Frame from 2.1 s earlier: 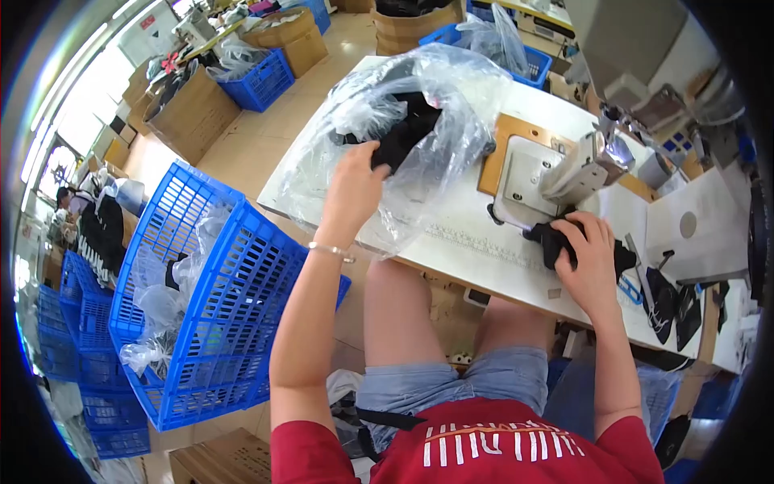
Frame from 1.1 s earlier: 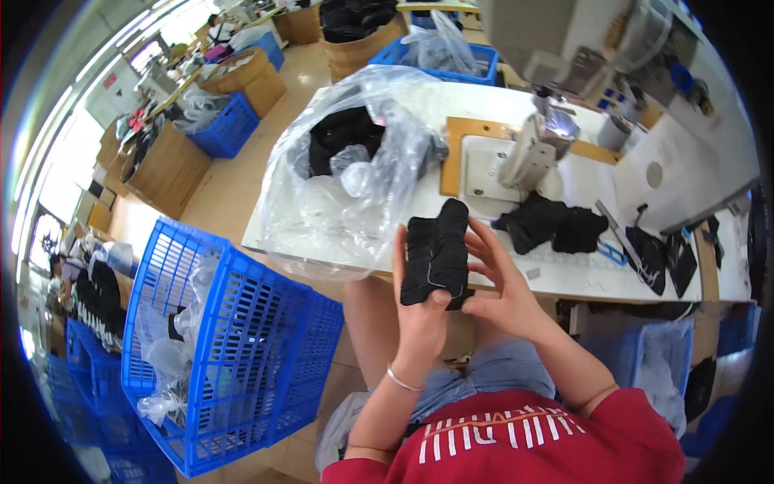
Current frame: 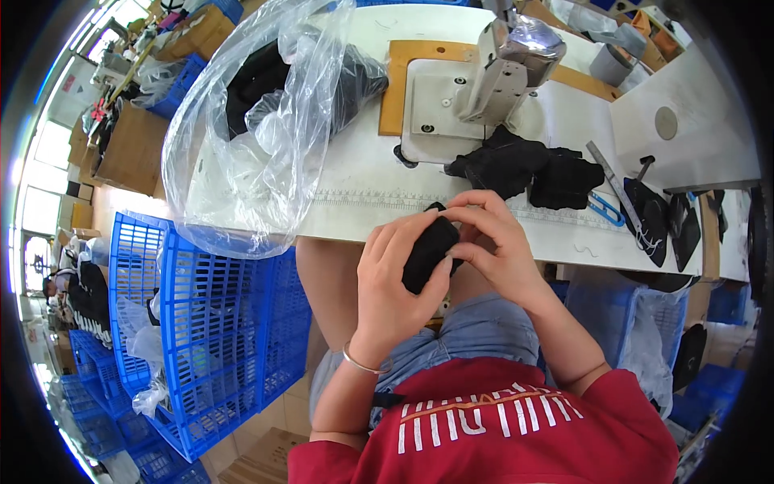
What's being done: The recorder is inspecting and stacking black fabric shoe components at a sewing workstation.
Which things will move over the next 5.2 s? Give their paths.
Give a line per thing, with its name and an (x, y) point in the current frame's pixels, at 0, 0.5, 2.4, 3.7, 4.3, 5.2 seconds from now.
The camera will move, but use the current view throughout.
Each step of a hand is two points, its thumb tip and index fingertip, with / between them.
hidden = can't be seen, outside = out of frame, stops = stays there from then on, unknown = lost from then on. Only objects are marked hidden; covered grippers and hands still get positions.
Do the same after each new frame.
stack of black fabric pieces: (429, 252) (437, 240) (443, 234) (444, 236) stops
left hand: (437, 257)/(435, 220) (444, 251)/(436, 219) (465, 269)/(449, 223) (460, 266)/(443, 227) stops
right hand: (452, 249)/(445, 211) (462, 256)/(457, 218) (463, 259)/(470, 240) (465, 259)/(468, 237) (458, 262)/(465, 241) (461, 250)/(458, 234)

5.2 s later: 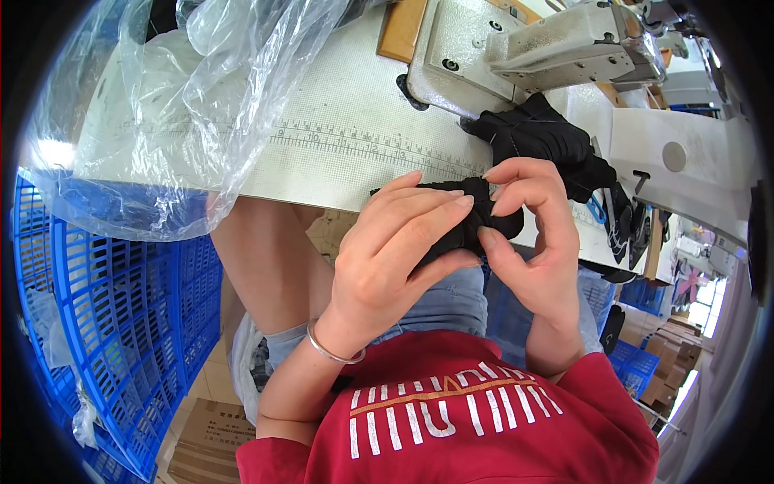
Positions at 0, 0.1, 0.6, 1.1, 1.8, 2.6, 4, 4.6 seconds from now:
stack of black fabric pieces: (457, 218) (456, 218) (458, 219) (457, 220) (454, 223) (447, 223) stops
left hand: (471, 257)/(465, 202) (472, 260)/(463, 202) (475, 261)/(458, 207) (474, 262)/(454, 206) (456, 254)/(456, 206) (452, 257)/(441, 204) (455, 263)/(432, 208) (453, 269)/(430, 213)
right hand: (478, 232)/(486, 215) (480, 240)/(481, 222) (467, 244)/(480, 226) (463, 250)/(478, 228) (479, 238)/(472, 224) (455, 249)/(471, 230) (446, 250)/(459, 227) (442, 250)/(464, 236)

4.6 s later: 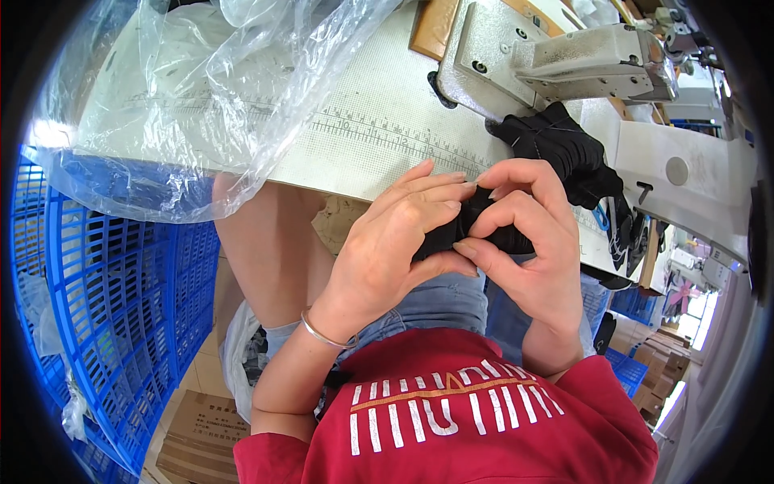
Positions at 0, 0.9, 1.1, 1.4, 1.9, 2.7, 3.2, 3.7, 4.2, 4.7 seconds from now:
stack of black fabric pieces: (467, 223) (480, 229) (489, 232) (494, 235) (493, 234) (492, 230) stops
left hand: (472, 266)/(459, 209) (460, 260)/(481, 221) (468, 261)/(491, 220) (471, 261)/(490, 216) (474, 262)/(484, 214) (481, 254)/(486, 208) (473, 254)/(479, 203) stops
right hand: (463, 247)/(487, 233) (508, 242)/(508, 231) (512, 247)/(514, 235) (492, 263)/(516, 241) (499, 253)/(513, 243) (486, 257)/(506, 234) (489, 251)/(507, 233) (488, 245)/(504, 230) (485, 250)/(500, 233) (483, 253)/(499, 233)

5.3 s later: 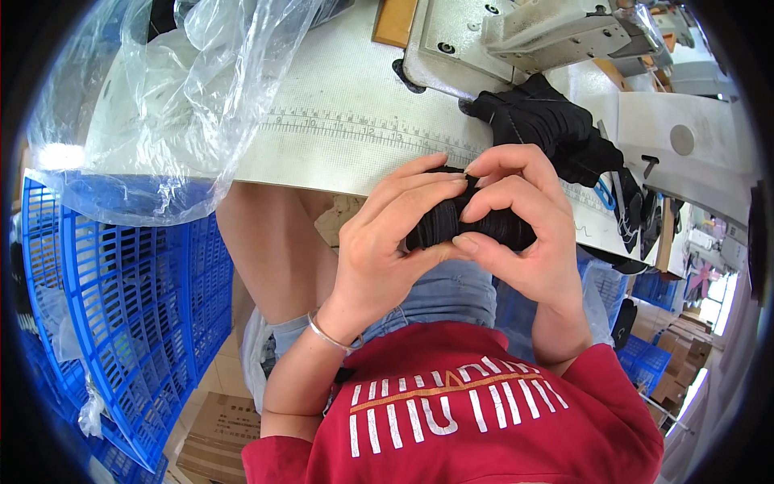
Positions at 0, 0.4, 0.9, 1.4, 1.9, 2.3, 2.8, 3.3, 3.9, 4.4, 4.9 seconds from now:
stack of black fabric pieces: (464, 213) (464, 213) (465, 214) (464, 214) (464, 215) (465, 216) (464, 217) (466, 224) (449, 71) (461, 78) (461, 78)
left hand: (464, 246)/(455, 184) (463, 249)/(456, 184) (465, 249)/(453, 183) (454, 238)/(456, 184) (454, 237)/(455, 183) (456, 237)/(459, 185) (455, 233)/(459, 185) (453, 252)/(469, 204) (338, 143)/(342, 80) (183, 12)/outside (227, 25)/(189, 11)
right hand: (462, 234)/(475, 215) (467, 232)/(474, 211) (472, 235)/(478, 219) (458, 237)/(477, 218) (458, 240)/(479, 219) (456, 242)/(479, 220) (453, 242)/(479, 222) (452, 253)/(471, 240) (440, 126)/(427, 93) (276, 106)/(258, 86) (351, 125)/(351, 32)

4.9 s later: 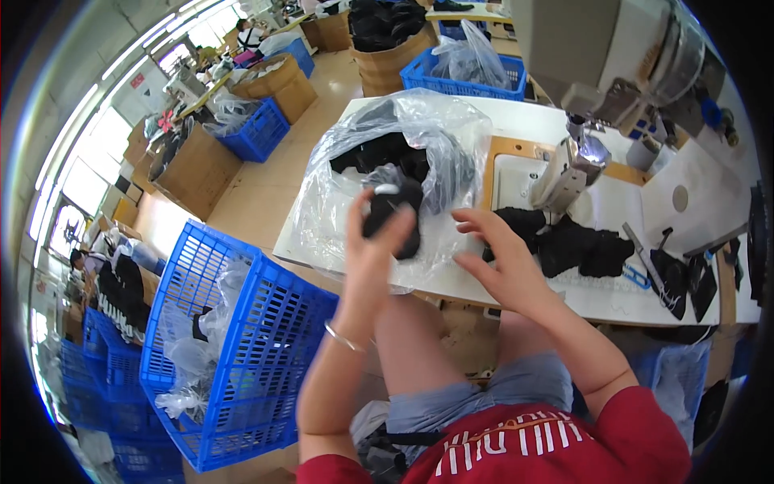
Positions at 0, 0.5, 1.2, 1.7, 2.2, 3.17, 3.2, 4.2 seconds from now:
stack of black fabric pieces: (393, 218) (524, 310) (523, 304) stops
left hand: (406, 211)/(374, 189) (499, 317)/(478, 263) (523, 323)/(511, 288) (535, 320)/(543, 294) stops
right hand: (459, 259)/(456, 218) (552, 348)/(535, 273) (545, 316)/(542, 286) (548, 319)/(544, 291) (554, 309)/(554, 298) (555, 313)/(558, 299) (553, 316)/(556, 301) (548, 317)/(553, 304)

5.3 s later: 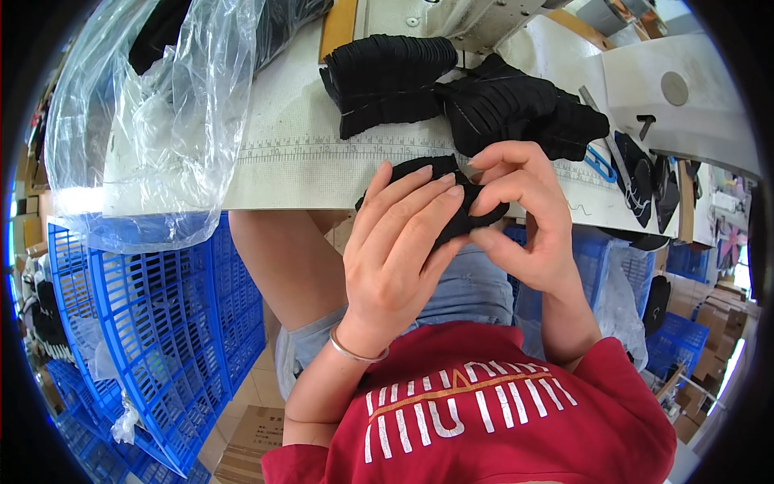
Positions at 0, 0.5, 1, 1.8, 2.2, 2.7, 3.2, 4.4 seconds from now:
left hand: (461, 234)/(453, 193) (464, 234)/(452, 193) (465, 233)/(450, 190) (455, 236)/(448, 189) (462, 238)/(442, 193) (461, 237)/(435, 200) stops
right hand: (468, 226)/(478, 210) (468, 229)/(476, 210) (464, 231)/(475, 211) (465, 225)/(470, 209) (467, 223)/(469, 211) (469, 222)/(471, 205) (458, 234)/(468, 216) (451, 236)/(463, 216)

